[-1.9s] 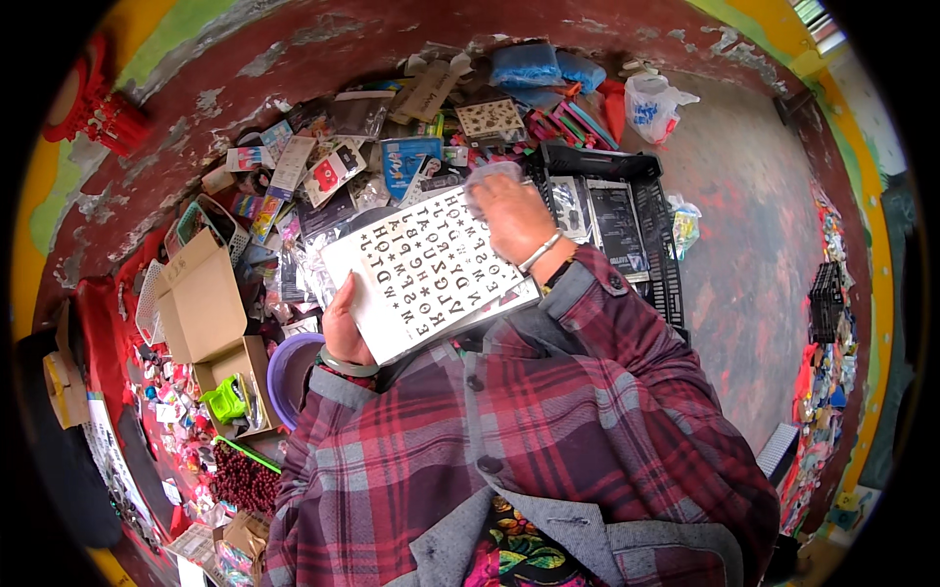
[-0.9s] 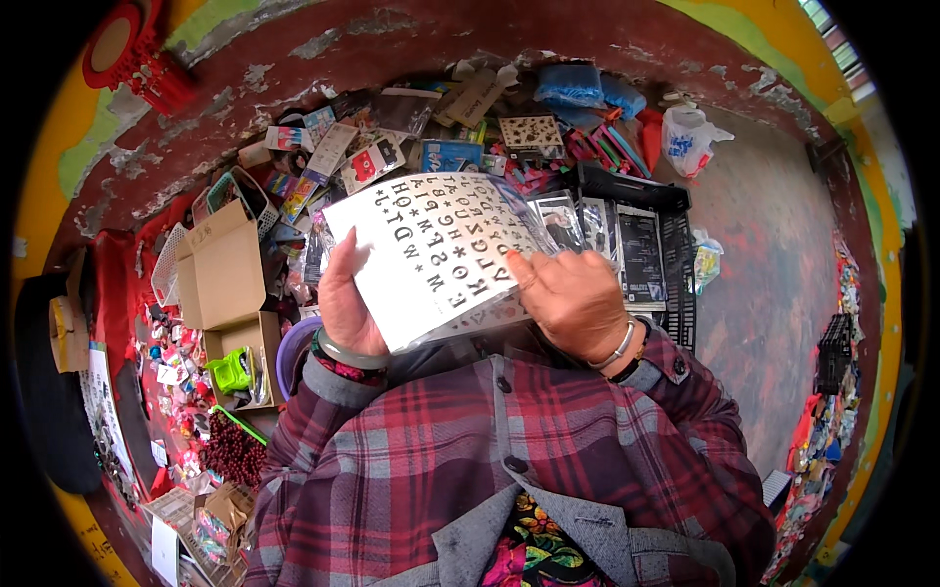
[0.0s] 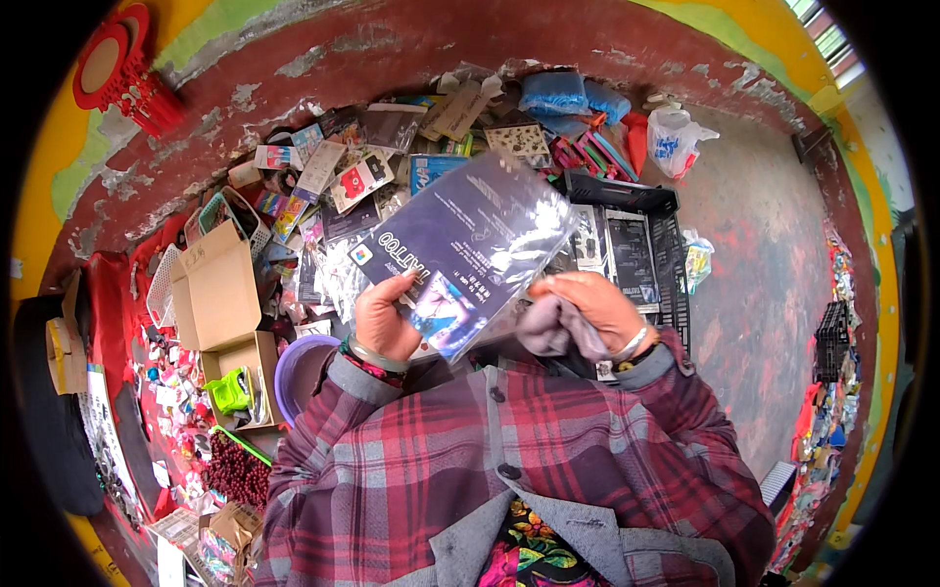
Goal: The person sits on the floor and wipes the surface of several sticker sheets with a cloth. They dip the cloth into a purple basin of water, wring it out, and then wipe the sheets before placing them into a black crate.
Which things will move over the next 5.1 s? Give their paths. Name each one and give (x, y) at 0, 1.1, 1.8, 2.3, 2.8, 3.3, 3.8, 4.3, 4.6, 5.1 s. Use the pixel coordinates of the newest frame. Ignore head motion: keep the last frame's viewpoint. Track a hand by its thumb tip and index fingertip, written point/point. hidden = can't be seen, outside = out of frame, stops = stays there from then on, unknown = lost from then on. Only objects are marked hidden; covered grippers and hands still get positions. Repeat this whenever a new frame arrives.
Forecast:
alphabet temporary tattoo pack: (467, 249) (489, 280) (514, 252) (500, 289) (488, 275) (494, 271) stops
gray-purple cloth: (558, 326) (586, 265) (577, 256) (569, 248) (581, 200) (498, 264) (609, 233) (407, 294) (446, 304) (470, 278)
left hand: (404, 278)/(418, 259) (425, 303)/(441, 290) (438, 323)/(455, 293) (434, 316)/(448, 289) (417, 285)/(437, 274) (402, 269)/(439, 259) (404, 269)/(435, 260) (383, 264)/(429, 254) (414, 274)/(451, 279) (421, 284)/(439, 277)
right hand: (557, 282)/(544, 299) (595, 258)/(591, 250) (454, 292)/(412, 252) (561, 219)/(545, 202) (594, 193)/(585, 171) (494, 313)/(473, 300) (616, 234)/(612, 222) (420, 302)/(406, 288) (472, 345)/(440, 336) (485, 294)/(473, 287)

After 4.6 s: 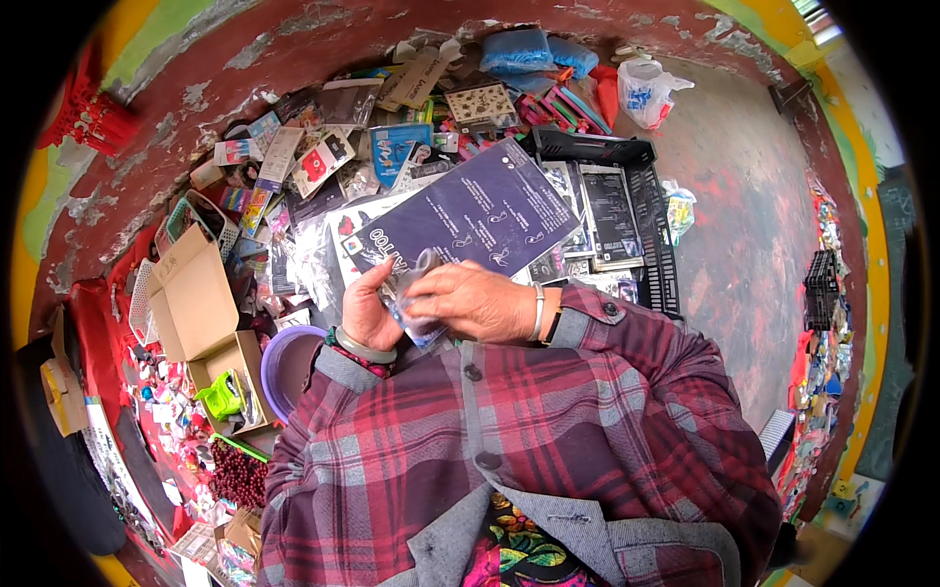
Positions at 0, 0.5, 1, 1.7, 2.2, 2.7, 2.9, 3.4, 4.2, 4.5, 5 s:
alphabet temporary tattoo pack: (463, 232) (462, 236) (462, 242) (464, 239) (470, 249) (465, 251) (465, 248) (466, 237) (446, 249) (456, 254) (507, 137)
gray-purple cloth: (417, 279) (439, 249) (493, 243) (476, 252) (430, 210) (530, 189) (614, 168) (390, 245) (601, 261) (600, 256) (685, 224)
left hand: (381, 251)/(421, 252) (389, 261)/(407, 251) (387, 261)/(408, 251) (389, 263)/(411, 249) (393, 268)/(416, 255) (394, 269)/(413, 256) (390, 264)/(411, 251) (351, 249)/(400, 237) (324, 250)/(371, 230) (326, 245)/(364, 226) (257, 216)/(313, 177)
right hand: (449, 319)/(414, 314) (457, 264)/(443, 258) (505, 265)/(488, 264) (481, 280)/(469, 273) (449, 234)/(428, 219) (537, 188)/(535, 188) (612, 175)/(603, 162) (408, 300)/(372, 282) (593, 223)/(580, 232) (568, 212)/(560, 216) (659, 153)/(650, 154)

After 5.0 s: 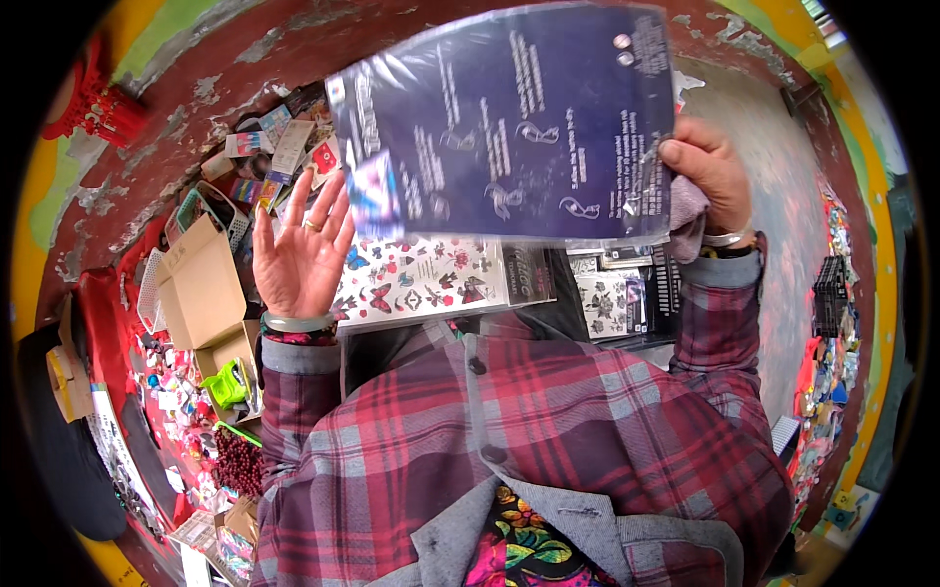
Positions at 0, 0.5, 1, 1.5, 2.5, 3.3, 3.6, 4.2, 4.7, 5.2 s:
alphabet temporary tattoo pack: (507, 129) (456, 123) (431, 216) (364, 171) (422, 194) (450, 197) (451, 205) (480, 226) (464, 218) (465, 219)
gray-purple cloth: (686, 217) (633, 131) (565, 203) (595, 221) (549, 251) (472, 46) (536, 96) (480, 134) (563, 86) (521, 141)
left hand: (262, 206)/(318, 169) (288, 238)/(357, 217) (339, 222)/(354, 194) (284, 226)/(288, 161) (340, 183)/(377, 152) (407, 251)/(434, 177) (406, 252)/(436, 196) (437, 249)/(467, 181) (406, 247)/(430, 169) (414, 242)/(433, 162)
right hand: (659, 145)/(651, 146) (607, 197)/(587, 172) (551, 270)/(521, 250) (579, 172)/(561, 136) (518, 189)/(490, 169) (433, 139)/(408, 72) (558, 36)/(525, 23) (447, 75)/(480, 72) (545, 14)/(553, 40) (472, 80)/(495, 89)

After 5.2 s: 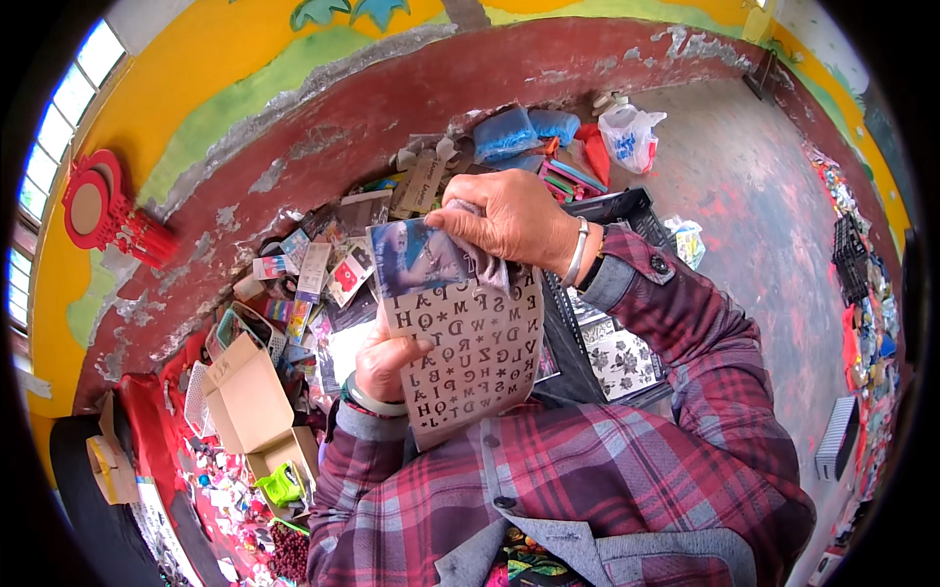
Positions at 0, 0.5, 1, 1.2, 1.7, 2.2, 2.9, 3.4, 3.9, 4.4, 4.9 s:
alphabet temporary tattoo pack: (460, 326) (442, 314) (434, 318) (437, 325) (410, 303) (416, 305) (356, 290) (365, 287) (436, 285) (458, 312) (519, 235)
gray-purple cloth: (485, 257) (543, 148) (479, 166) (391, 215) (401, 359) (386, 347) (531, 327) (494, 369) (567, 320) (608, 322) (657, 298)
left hand: (422, 350)/(427, 284) (392, 347)/(404, 293) (363, 311)/(397, 274) (359, 298)/(397, 267) (331, 302)/(368, 271) (332, 303)/(375, 271) (257, 319)/(286, 268) (263, 325)/(288, 272) (305, 321)/(312, 292) (352, 331)/(349, 304) (333, 313)/(351, 310)
right hand: (433, 222)/(458, 216) (531, 98)/(548, 124) (484, 142)/(487, 125) (394, 226)/(398, 200) (428, 378)/(397, 376) (417, 383)/(390, 374) (507, 276)/(497, 279) (469, 314)/(469, 330) (542, 274)/(539, 284) (579, 280)/(570, 285) (645, 254)/(640, 261)

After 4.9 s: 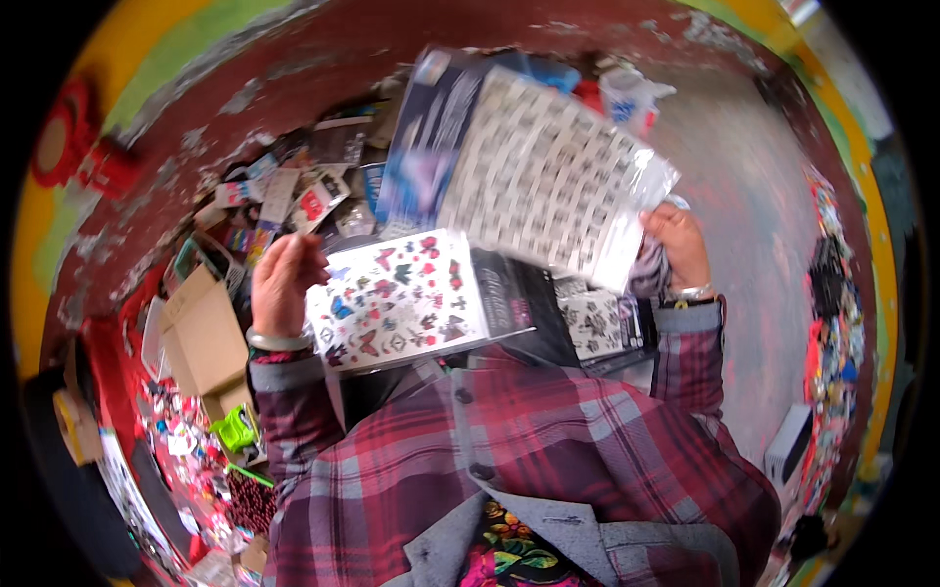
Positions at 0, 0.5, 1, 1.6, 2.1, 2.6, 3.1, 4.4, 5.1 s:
alphabet temporary tattoo pack: (521, 169) (640, 235) (624, 218) (600, 216) stops
gray-purple cloth: (649, 267) (636, 309) (616, 278) (616, 281) (613, 265) (518, 237) (562, 286) (551, 283) (556, 297)
left hand: (293, 242)/(313, 239) (339, 287)/(353, 296) (333, 284)/(347, 292) (333, 285)/(348, 294) (338, 285)/(354, 291) (348, 278)/(364, 282) (296, 290)/(294, 276) (321, 312)/(319, 292) (309, 322)/(308, 295)
right hand: (643, 219)/(637, 225) (653, 285)/(649, 281) (626, 263)/(625, 261) (629, 267)/(627, 271) (606, 232)/(598, 222) (482, 290)/(462, 284) (523, 254)/(532, 240) (514, 248)/(503, 240) (512, 269)/(525, 277)

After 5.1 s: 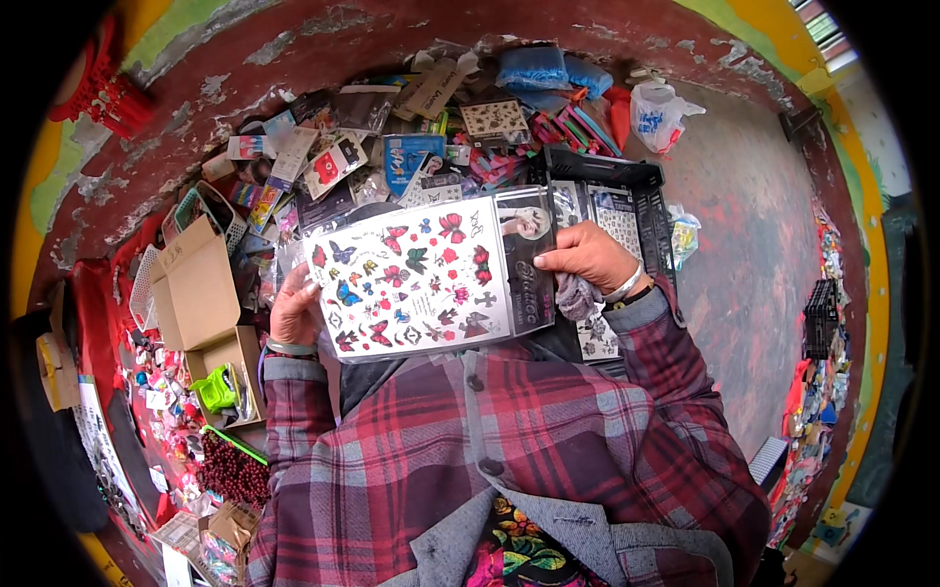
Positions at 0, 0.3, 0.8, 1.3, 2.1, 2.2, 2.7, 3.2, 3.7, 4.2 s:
gray-purple cloth: (577, 296) (580, 293) (583, 294) (635, 230) (581, 261) (583, 259) (576, 251) (549, 214) (560, 163) (594, 171)
butterfly temporary tattoo pack: (429, 279) (431, 273) (429, 274) (421, 254) (421, 275) (423, 271) (401, 251) (385, 185) (437, 198) (482, 178)
left hand: (313, 288)/(315, 259) (314, 286)/(317, 257) (321, 289)/(327, 248) (299, 233)/(338, 206) (348, 257)/(371, 238) (357, 261)/(374, 242) (338, 253)/(352, 232) (360, 230)/(365, 193) (396, 236)/(414, 207) (340, 225)/(386, 203)
right hand: (537, 261)/(548, 271) (539, 254)/(557, 264) (553, 256)/(542, 256) (564, 306)/(529, 285) (517, 326)/(501, 308) (516, 324)/(498, 305) (516, 314)/(501, 296) (526, 164)/(519, 131) (514, 96)/(507, 105) (588, 121)/(576, 113)

